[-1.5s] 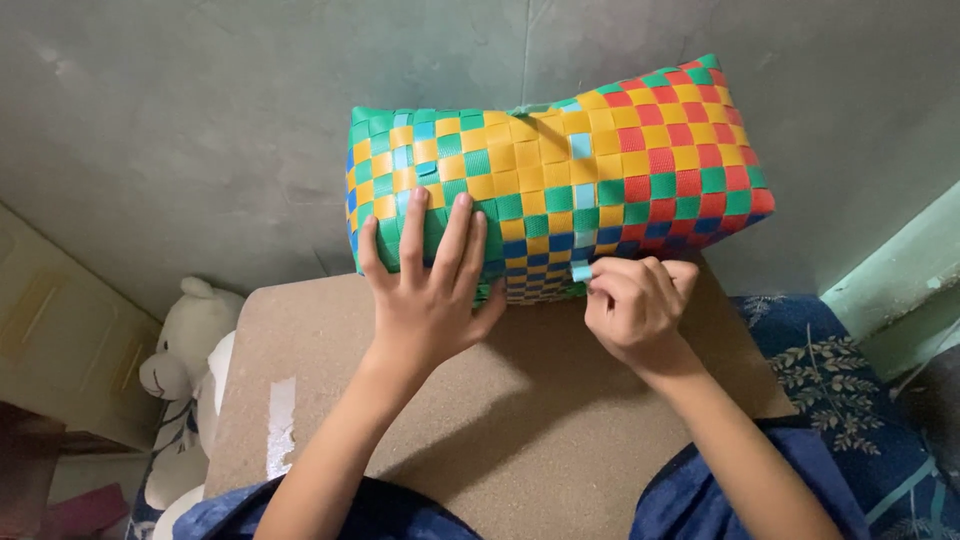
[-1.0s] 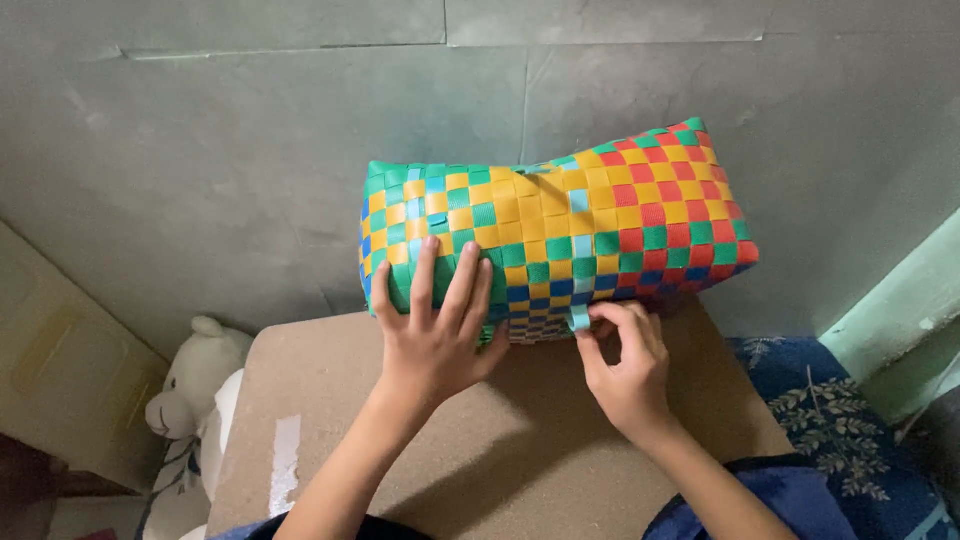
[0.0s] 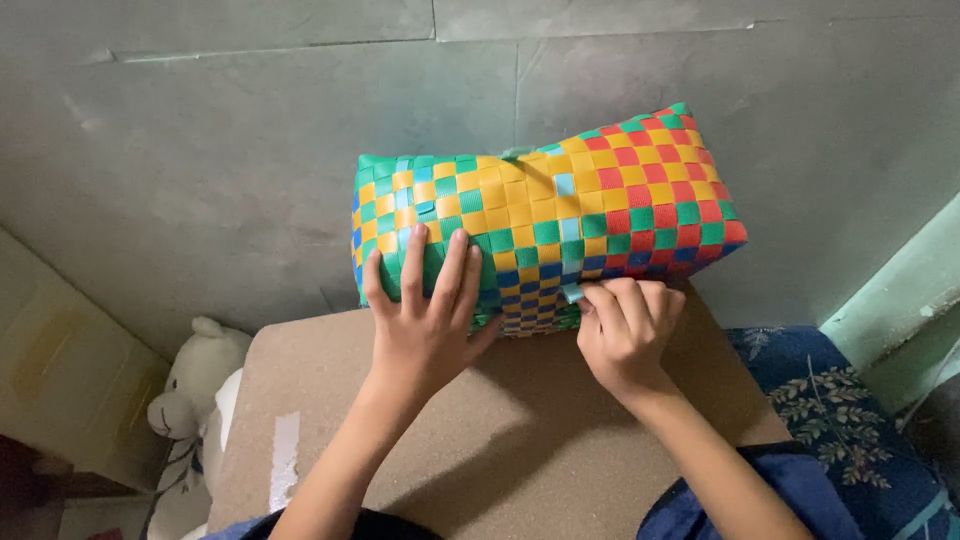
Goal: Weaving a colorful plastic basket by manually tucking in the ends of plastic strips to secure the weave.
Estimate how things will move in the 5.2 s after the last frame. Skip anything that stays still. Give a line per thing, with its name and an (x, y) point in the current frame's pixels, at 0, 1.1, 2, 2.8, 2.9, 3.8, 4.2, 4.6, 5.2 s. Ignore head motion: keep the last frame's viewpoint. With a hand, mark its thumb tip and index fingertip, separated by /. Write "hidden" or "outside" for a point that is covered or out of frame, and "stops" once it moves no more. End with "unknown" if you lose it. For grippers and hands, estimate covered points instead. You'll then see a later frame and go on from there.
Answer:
right hand: (588, 280)/(583, 296) (589, 284)/(583, 299) (557, 302)/(567, 310) (555, 290)/(608, 285) (557, 287)/(621, 276) (547, 302)/(586, 301) (558, 298)/(579, 315) (563, 297)/(582, 309) (568, 330)/(568, 301)

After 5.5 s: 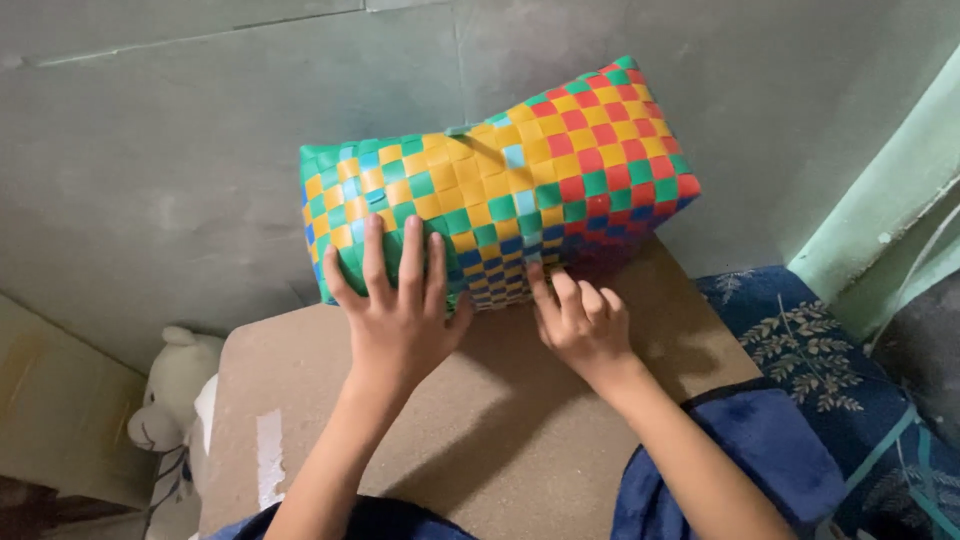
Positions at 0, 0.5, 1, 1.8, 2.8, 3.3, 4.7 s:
colorful woven plastic basket: (495, 191) (498, 193) (493, 199) (503, 193) (505, 195) (505, 200) (508, 208)
left hand: (452, 284)/(439, 229) (450, 288)/(446, 230) (448, 291)/(444, 234) (463, 288)/(445, 240) (466, 289)/(448, 240) (461, 292)/(450, 245) (455, 277)/(434, 246)
right hand: (545, 293)/(534, 271) (550, 280)/(531, 256) (544, 293)/(523, 274) (523, 261)/(611, 207) (535, 263)/(599, 218) (542, 309)/(545, 302) (536, 325)/(528, 308)

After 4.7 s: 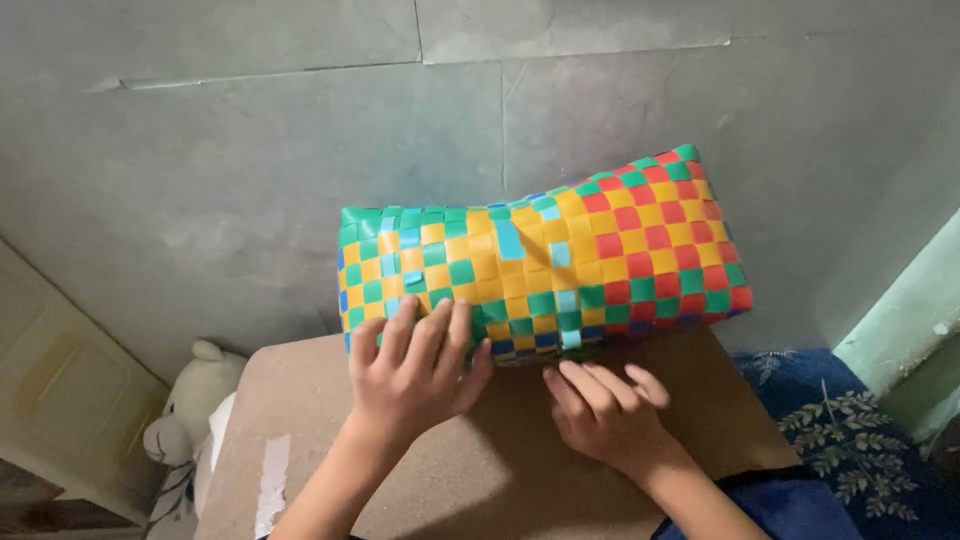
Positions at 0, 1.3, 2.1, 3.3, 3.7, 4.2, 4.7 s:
colorful woven plastic basket: (540, 266) (553, 295) (546, 299) (554, 307) (551, 308) (546, 310) (550, 299)
light blue plastic strip: (507, 235) (507, 235) (509, 308) (514, 265) stops
left hand: (478, 329)/(460, 296) (499, 404)/(478, 282) (456, 359)/(505, 314) (484, 380)/(526, 359) (480, 377)/(524, 363) (483, 380)/(526, 363) (474, 366)/(521, 349)
right hand: (556, 386)/(550, 368) (565, 252)/(514, 332) (505, 367)/(526, 365) (514, 324)/(548, 300) (516, 306)/(544, 306) (527, 322)/(554, 305) (539, 299)/(538, 290)

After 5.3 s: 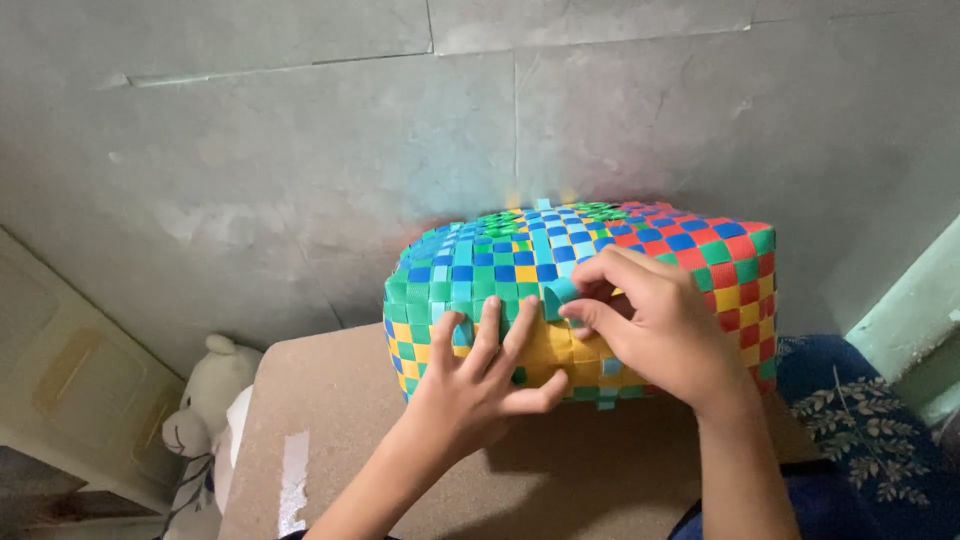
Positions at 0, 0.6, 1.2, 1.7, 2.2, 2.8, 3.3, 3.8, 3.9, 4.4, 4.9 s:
light blue plastic strip: (559, 295) (572, 337) (544, 302) (547, 303) (553, 323) (550, 327) (558, 324) (559, 326) stops
left hand: (508, 366)/(555, 363) (504, 365)/(561, 369) (495, 363)/(560, 365) (495, 363)/(563, 368) (495, 370)/(565, 374) (495, 373)/(563, 377) (502, 369)/(565, 374) (511, 369)/(553, 353) (506, 369)/(555, 356) (527, 363)/(528, 376) (521, 356)/(536, 372)
right hand: (569, 310)/(581, 294) (589, 365)/(587, 340) (550, 320)/(564, 314) (554, 322)/(575, 317) (571, 337)/(583, 327) (556, 348)/(581, 345) (562, 345)/(583, 339) (560, 343)/(579, 322) (569, 359)/(571, 354) (557, 380)/(555, 357) (569, 370)/(587, 388)

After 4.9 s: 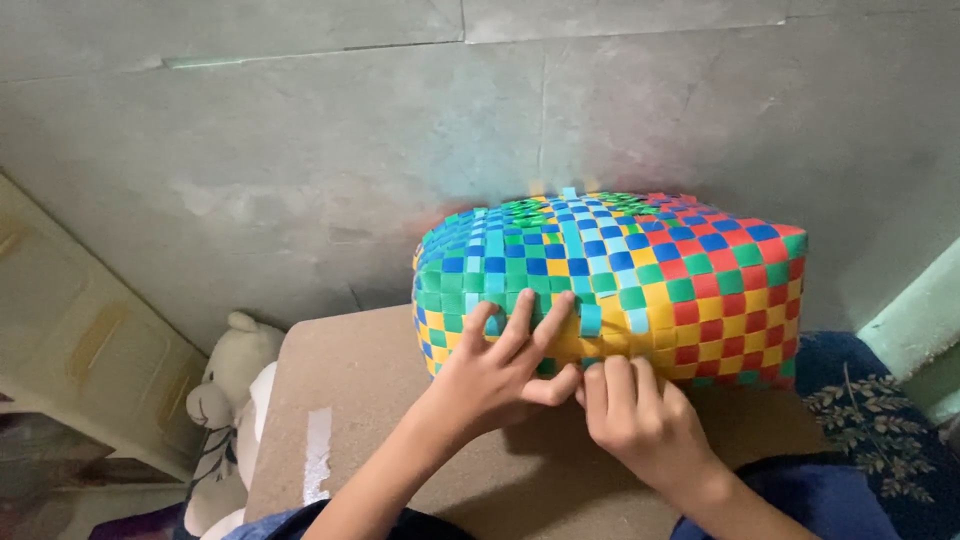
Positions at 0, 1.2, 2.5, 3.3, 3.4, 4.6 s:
light blue plastic strip: (590, 321) (596, 404) (595, 407) (596, 378) stops
left hand: (545, 345)/(562, 362) (544, 343)/(547, 346) (535, 348)/(551, 351) stops
right hand: (594, 360)/(611, 378) (608, 453)/(616, 469) (587, 418)/(572, 410) (575, 406)/(584, 395) (579, 387)/(580, 380) (621, 367)/(610, 369)

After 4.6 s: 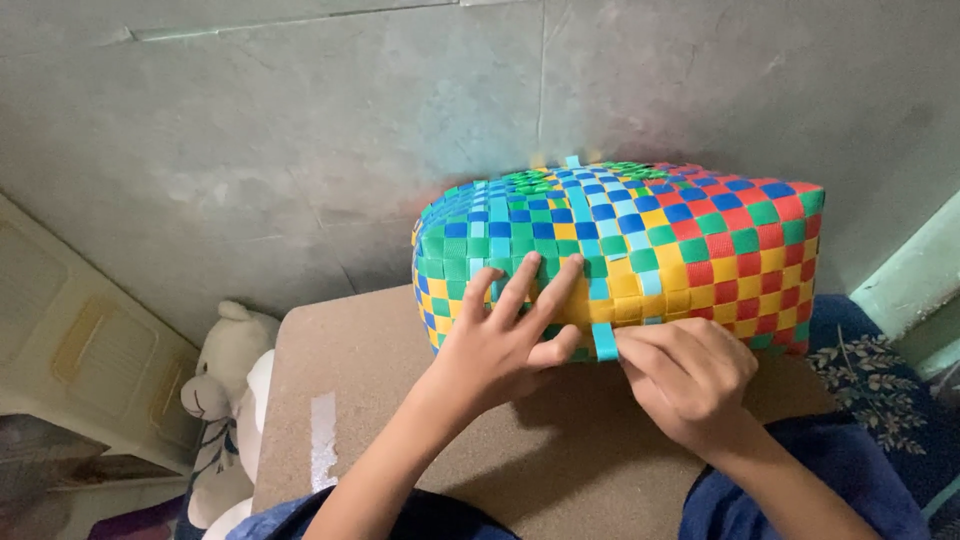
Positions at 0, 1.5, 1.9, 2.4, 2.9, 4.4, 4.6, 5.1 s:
light blue plastic strip: (605, 342) (611, 311) (614, 315) (613, 316) (616, 301) (613, 316) (611, 320) (606, 324)
left hand: (556, 324)/(562, 325) (567, 344)/(559, 287) (566, 343)/(558, 290) (567, 348)/(560, 288) (564, 348)/(561, 289) (572, 342)/(560, 296) stops
right hand: (631, 338)/(620, 339) (631, 312)/(626, 308) (627, 325)/(631, 321) (610, 329)/(623, 325) (610, 295)/(625, 300) (627, 320)/(624, 315) (630, 323)/(619, 316) (618, 326)/(622, 319)

